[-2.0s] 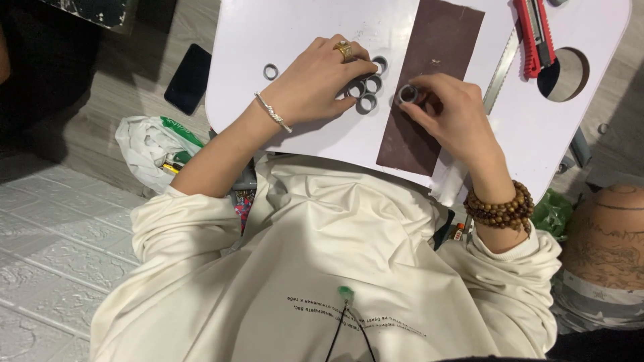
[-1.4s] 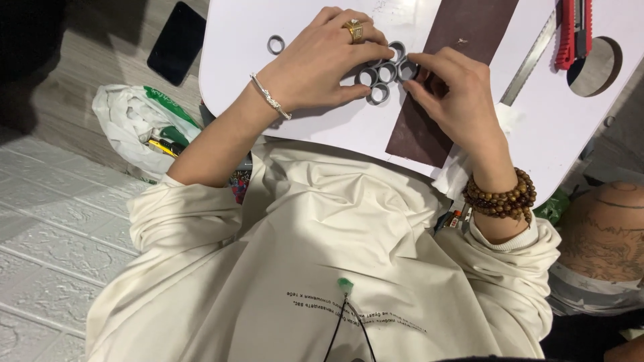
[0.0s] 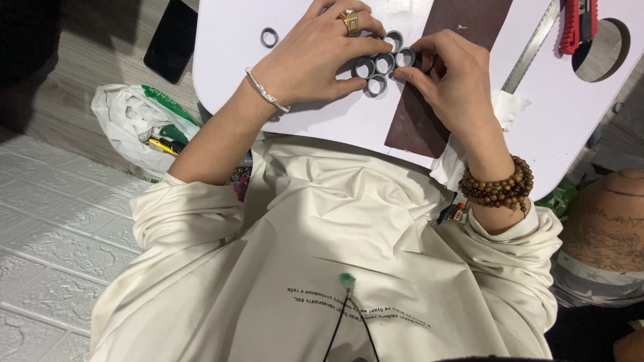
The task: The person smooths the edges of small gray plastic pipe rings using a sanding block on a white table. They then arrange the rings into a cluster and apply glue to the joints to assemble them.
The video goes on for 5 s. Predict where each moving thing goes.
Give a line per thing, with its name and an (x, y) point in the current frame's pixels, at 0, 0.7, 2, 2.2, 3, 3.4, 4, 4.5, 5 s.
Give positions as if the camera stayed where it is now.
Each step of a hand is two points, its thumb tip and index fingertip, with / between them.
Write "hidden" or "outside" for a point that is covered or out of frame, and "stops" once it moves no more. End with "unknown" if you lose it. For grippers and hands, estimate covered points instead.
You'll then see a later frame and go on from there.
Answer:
small gray plastic pipe ring: (404, 59) (407, 59) (459, 59) (449, 70) (444, 73) (442, 72) (441, 73) (440, 72) (435, 72)
cluster of gray plastic pipe rings: (380, 63) (381, 64) (429, 53) (430, 53) (432, 53) (431, 53) (431, 54) (438, 49) (438, 45)
left hand: (360, 78)/(386, 48) (362, 79)/(385, 48) (407, 67)/(438, 35) (410, 69)/(439, 37) (411, 77)/(445, 35) (408, 75)/(447, 36) (422, 72)/(445, 34) (411, 71)/(436, 54) (415, 75)/(431, 55)
right hand: (393, 73)/(412, 52) (399, 74)/(407, 47) (448, 72)/(465, 51) (444, 85)/(458, 62) (442, 86)/(449, 63) (443, 87)/(449, 55) (436, 88)/(450, 66) (440, 85)/(446, 65) (434, 85)/(443, 66)

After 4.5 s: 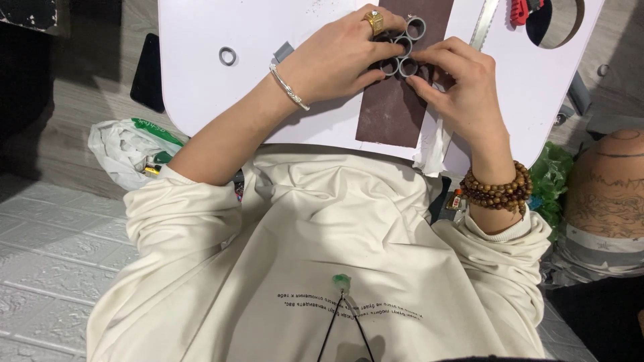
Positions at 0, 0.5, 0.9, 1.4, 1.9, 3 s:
small gray plastic pipe ring: (408, 66) (402, 67) (400, 65) (391, 58) (381, 51) (348, 32)
cluster of gray plastic pipe rings: (401, 44) (401, 40) (402, 34) (393, 18) (396, 18) outside
brown sandpaper sheet: (404, 59) (404, 59) (403, 59) (406, 26) stops
left hand: (378, 70)/(399, 50) (385, 73)/(396, 52) (391, 69)/(400, 53) (379, 51)/(380, 43) (382, 42)/(381, 37) (341, 24)/(363, 10)
right hand: (410, 80)/(411, 58) (404, 80)/(408, 61) (401, 80)/(408, 57) (382, 71)/(394, 40) (419, 110)/(430, 90) (538, 151)/(541, 147)

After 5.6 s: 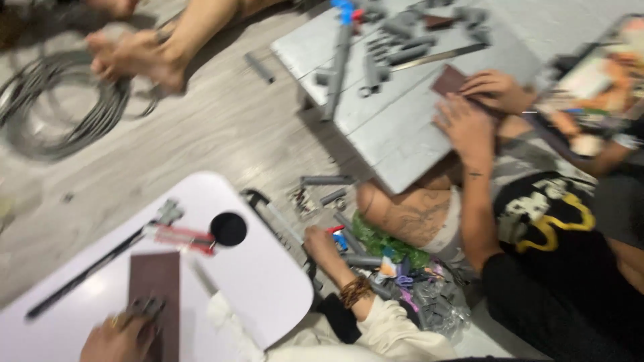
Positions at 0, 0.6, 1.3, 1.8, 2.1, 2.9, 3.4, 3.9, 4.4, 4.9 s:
small gray plastic pipe ring: hidden (162, 327) (166, 311) (170, 310) stops
cluster of gray plastic pipe rings: (147, 310) (154, 311) (157, 296) stops
brown sandpaper sheet: (154, 310) (154, 315) (184, 285) stops
small white glue bottle: hidden (319, 215) (186, 300) (186, 302) (193, 294) (189, 294) (184, 291) (185, 292) stops
left hand: (152, 330)/(147, 319) (152, 322)/(147, 323) (174, 320)/(152, 312) (173, 315)/(157, 313) (173, 313)/(156, 313) (177, 314)/(158, 311) (185, 312)/(154, 300) (180, 311)/(160, 301) stops
right hand: (310, 244)/(309, 240) (316, 221)/(318, 220) (186, 309)/(190, 302) (185, 310)/(188, 304) (192, 301)/(193, 294) (190, 304)/(191, 294) (186, 288)/(184, 285) (188, 289)/(184, 287) (181, 294)/(177, 292) (184, 294)/(181, 292)

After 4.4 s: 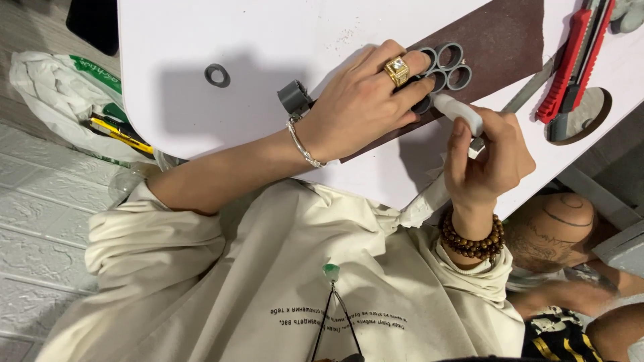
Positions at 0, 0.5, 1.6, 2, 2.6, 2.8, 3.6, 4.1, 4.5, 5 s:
small gray plastic pipe ring: (422, 104) (421, 106) (421, 108) (421, 108) (421, 108) (420, 109) (416, 107) (390, 49) (387, 52) (397, 50)
cluster of gray plastic pipe rings: (439, 72) (441, 74) (440, 76) (440, 76) (439, 76) (439, 78) (433, 72) (401, 10) (400, 9) (414, 8)
brown sandpaper sheet: (440, 80) (440, 80) (440, 80) (440, 80) (440, 80) (440, 80) (440, 80) (430, 99) stops
small white glue bottle: (458, 113) (455, 116) (455, 117) (459, 120) (468, 121) (466, 122) (486, 117) (484, 129) (467, 63) (461, 45)
left hand: (413, 113)/(429, 81) (416, 113)/(430, 80) (415, 114)/(429, 84) (414, 108)/(427, 84) (416, 113)/(426, 84) (415, 112)/(426, 87) (414, 112)/(416, 81) (389, 54)/(389, 27) (386, 60)/(392, 19) (385, 61)/(402, 14)
right hand: (460, 113)/(468, 111) (459, 117)/(464, 114) (462, 116)/(468, 116) (463, 117)/(466, 118) (472, 120)/(476, 121) (470, 120)/(474, 120) (496, 123)/(497, 116) (496, 128)/(499, 125) (474, 64)/(481, 61) (474, 47)/(480, 35)

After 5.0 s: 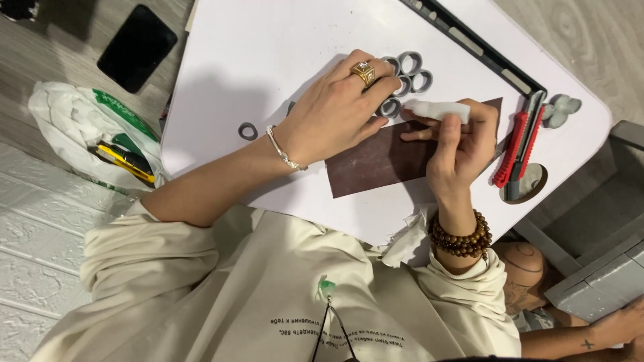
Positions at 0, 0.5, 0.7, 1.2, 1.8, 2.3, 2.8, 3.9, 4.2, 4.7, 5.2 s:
small white glue bottle: (441, 112) (451, 115) (444, 113) (440, 109) (440, 118) (438, 113) (442, 115) (427, 113) (420, 113) (420, 113) (433, 116)
left hand: (379, 115)/(395, 81) (386, 116)/(398, 87) (386, 114)/(397, 88) (389, 120)/(401, 90) (389, 117)/(399, 86) (389, 117)/(399, 85) (389, 119)/(398, 85) (387, 113)/(391, 89) (385, 113)/(391, 87) (376, 97)/(398, 72) (378, 92)/(399, 63)
right hand: (451, 115)/(455, 106) (464, 120)/(466, 109) (462, 117)/(462, 107) (447, 113)/(457, 109) (453, 123)/(457, 113) (450, 118)/(455, 108) (454, 120)/(459, 110) (431, 114)/(440, 110) (423, 115)/(430, 109) (425, 116)/(433, 110) (435, 121)/(446, 114)

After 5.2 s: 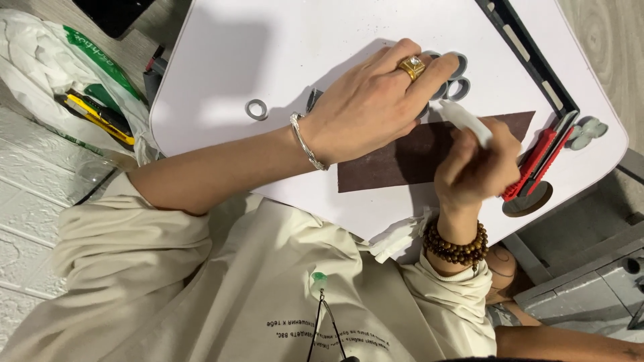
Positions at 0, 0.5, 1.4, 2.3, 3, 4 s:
small white glue bottle: (466, 121) (466, 128) (461, 123) (461, 123) (469, 128) (452, 117)
right hand: (468, 126)/(481, 120) (459, 123)/(471, 120) (460, 123)/(474, 117) (460, 122)/(474, 116) (472, 132)/(483, 125) (455, 119)/(469, 115)

